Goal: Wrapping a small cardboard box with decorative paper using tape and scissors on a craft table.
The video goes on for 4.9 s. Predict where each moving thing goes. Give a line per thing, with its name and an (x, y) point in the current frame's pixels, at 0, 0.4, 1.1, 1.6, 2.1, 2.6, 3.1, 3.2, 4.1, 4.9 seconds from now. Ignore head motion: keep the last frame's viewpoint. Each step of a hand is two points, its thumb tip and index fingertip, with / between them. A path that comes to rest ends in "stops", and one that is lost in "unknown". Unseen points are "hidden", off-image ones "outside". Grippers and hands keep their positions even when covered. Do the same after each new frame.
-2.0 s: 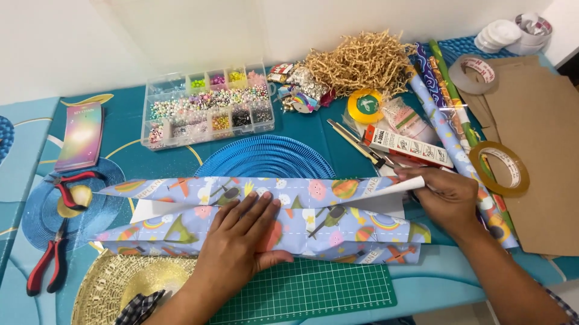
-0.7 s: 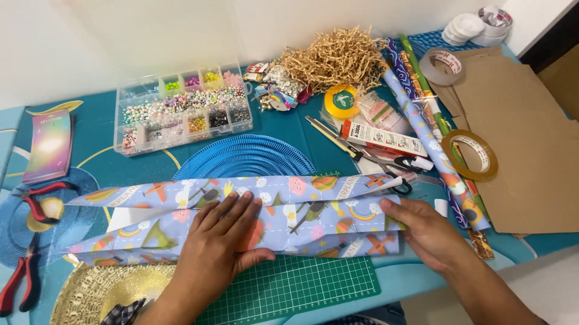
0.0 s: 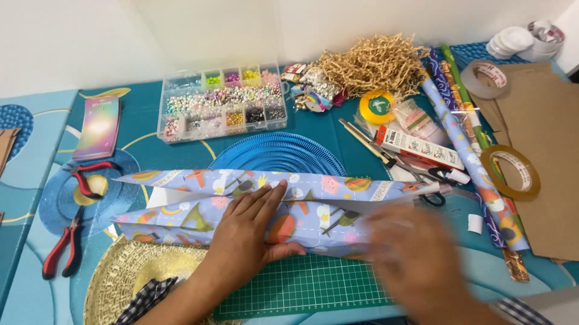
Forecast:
blue patterned wrapping paper sheet: (282, 210) (287, 210) (285, 209) (283, 208) (278, 210) (273, 209) (271, 211) (270, 211) (286, 201) (294, 202)
left hand: (303, 254)/(284, 184) (303, 248)/(292, 195) (284, 248)/(287, 200) (253, 230)/(257, 198) (156, 228)/(97, 168) (137, 201)/(142, 190) (140, 204)/(84, 170) (146, 193)/(74, 159) (277, 238)/(270, 194) (287, 233)/(278, 186)
right hand: (362, 244)/(365, 229) (290, 262)/(287, 220) (289, 250)/(283, 215) (284, 252)/(281, 215) (285, 251)/(280, 216) (284, 249)/(279, 215) (286, 248)/(280, 216) (285, 249)/(280, 217) (306, 229)/(297, 204) (327, 241)/(336, 189)

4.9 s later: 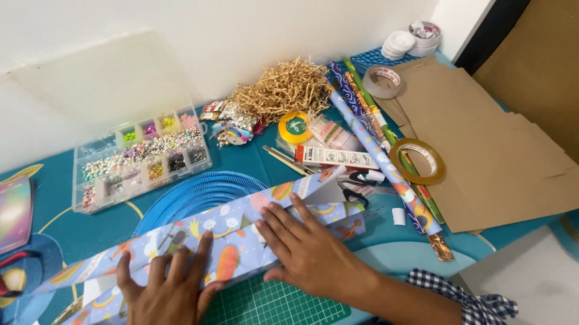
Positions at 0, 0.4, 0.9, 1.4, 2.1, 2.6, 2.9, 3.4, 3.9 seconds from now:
black-handled scissors: (348, 182) (348, 182) (348, 182) (348, 182) (348, 182) (353, 187) (362, 180) (388, 138) (401, 120)
left hand: (226, 279)/(206, 233) (239, 273)/(220, 228) (232, 281)/(210, 237) (232, 280)/(210, 245) (229, 258)/(208, 239) (209, 251)/(207, 241) (223, 266)/(206, 241) (225, 265)/(206, 238) (211, 265)/(205, 240)
right hand: (259, 279)/(257, 224) (357, 225)/(347, 193) (364, 130)/(366, 123) (348, 143)/(365, 132) (324, 142)/(325, 143) (355, 205)/(366, 181) (367, 195)/(378, 173) (395, 139)/(379, 141) (394, 147)/(387, 129)

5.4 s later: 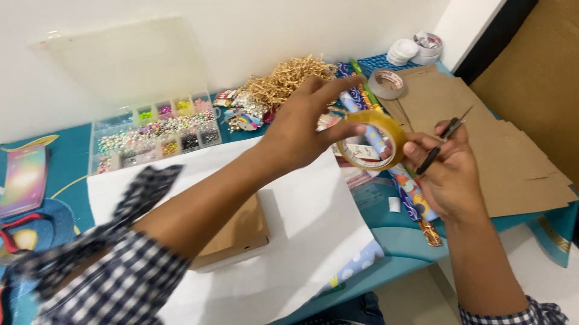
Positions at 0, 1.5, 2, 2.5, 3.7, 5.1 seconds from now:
black-handled scissors: (443, 140) (451, 186) (439, 229) (443, 244) (401, 273) (425, 227)
yellowish clear tape roll: (370, 141) (420, 140) (368, 223) (359, 241) (340, 217) (370, 199)
left hand: (365, 128)/(361, 77) (344, 189)/(349, 165) (323, 250)/(326, 219) (321, 232)/(328, 211) (335, 226)/(332, 219) (366, 169)/(357, 177)
right hand: (408, 148)/(437, 133) (420, 190)/(426, 184) (391, 242)/(409, 223) (395, 252)/(414, 230) (351, 252)/(388, 240) (388, 218)/(420, 209)

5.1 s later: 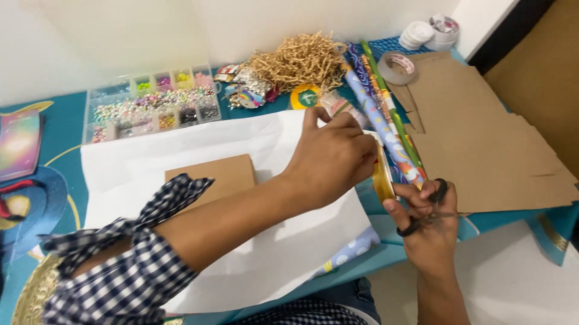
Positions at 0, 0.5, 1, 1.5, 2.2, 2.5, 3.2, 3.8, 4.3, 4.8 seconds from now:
black-handled scissors: (427, 215) (427, 216) (437, 222) (447, 208) (432, 182) (428, 176) (429, 177) (432, 173) stops
yellowish clear tape roll: (381, 173) (387, 186) (390, 191) (393, 197) (391, 193) stops
left hand: (371, 152)/(361, 159) (387, 153)/(386, 152) (398, 159)/(388, 160) (408, 167)/(399, 170) (402, 159)/(396, 164) (399, 158)/(395, 161) (398, 159)/(396, 159) (400, 165)/(397, 164) (392, 164)/(402, 160) (397, 166)/(410, 150)
right hand: (389, 204)/(424, 196) (393, 206)/(418, 204) (403, 221)/(423, 206) (430, 236)/(479, 230) (445, 201)/(482, 198) (439, 200)/(476, 188) (444, 195)/(479, 192) (433, 195)/(481, 190) (452, 191)/(480, 185) (457, 186)/(485, 186)

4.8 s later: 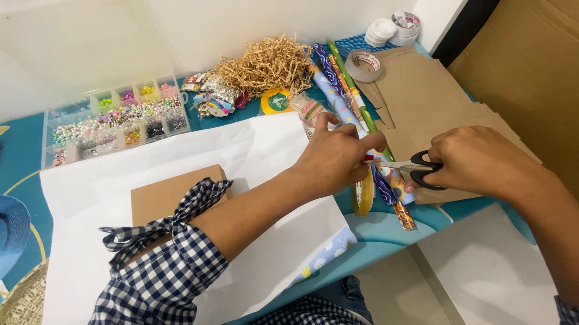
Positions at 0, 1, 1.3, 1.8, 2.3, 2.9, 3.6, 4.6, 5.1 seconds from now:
black-handled scissors: (407, 166) (419, 189) (420, 139) (373, 140) (365, 159) (346, 168) (305, 136) (350, 166) (323, 185)
yellowish clear tape roll: (363, 191) (360, 191) (356, 189) (335, 154) (328, 147) (282, 199) (289, 181) (291, 170) (287, 190)
left hand: (368, 164)/(379, 147) (358, 165)/(359, 165) (357, 166)/(358, 167) (333, 128)/(333, 121) (309, 112)/(309, 113) (281, 175)/(289, 171) (273, 152)/(282, 148) (256, 149)/(261, 147) (272, 162)/(277, 160)
right hand: (428, 179)/(453, 177) (430, 210)/(463, 193) (401, 156)/(432, 137) (346, 143)/(366, 130) (326, 180)/(357, 150) (324, 194)/(352, 160) (292, 161)/(297, 129) (310, 185)/(341, 158) (302, 210)/(329, 173)

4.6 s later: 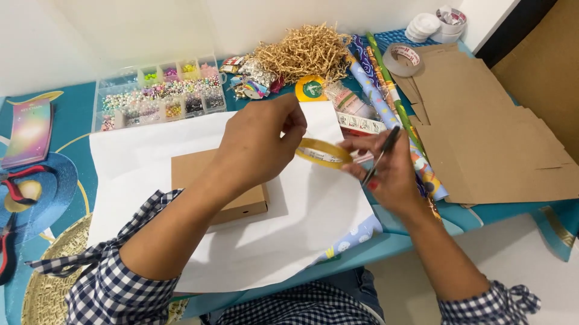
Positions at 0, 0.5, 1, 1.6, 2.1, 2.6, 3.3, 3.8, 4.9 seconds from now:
black-handled scissors: (382, 155) (352, 174) (369, 146) (336, 132) (325, 146) (325, 157) (307, 155) stops
yellowish clear tape roll: (323, 153) (315, 174) (322, 186) (328, 181) (324, 191) (322, 189) (309, 188) (301, 187) (303, 187)
left hand: (293, 129)/(297, 127) (305, 144)/(309, 142) (321, 166)/(328, 157) (323, 151)/(323, 118) (322, 158)/(336, 141) (319, 157)/(330, 151) (308, 157)/(317, 154) (304, 158)/(312, 155) (301, 157)/(312, 158)
right hand: (339, 171)/(373, 146) (328, 196)/(358, 162) (368, 163)/(398, 137) (345, 142)/(364, 127) (333, 153)/(341, 152) (328, 169)/(320, 152) (305, 134)/(293, 128) (297, 129)/(288, 125) (384, 189)/(385, 187)

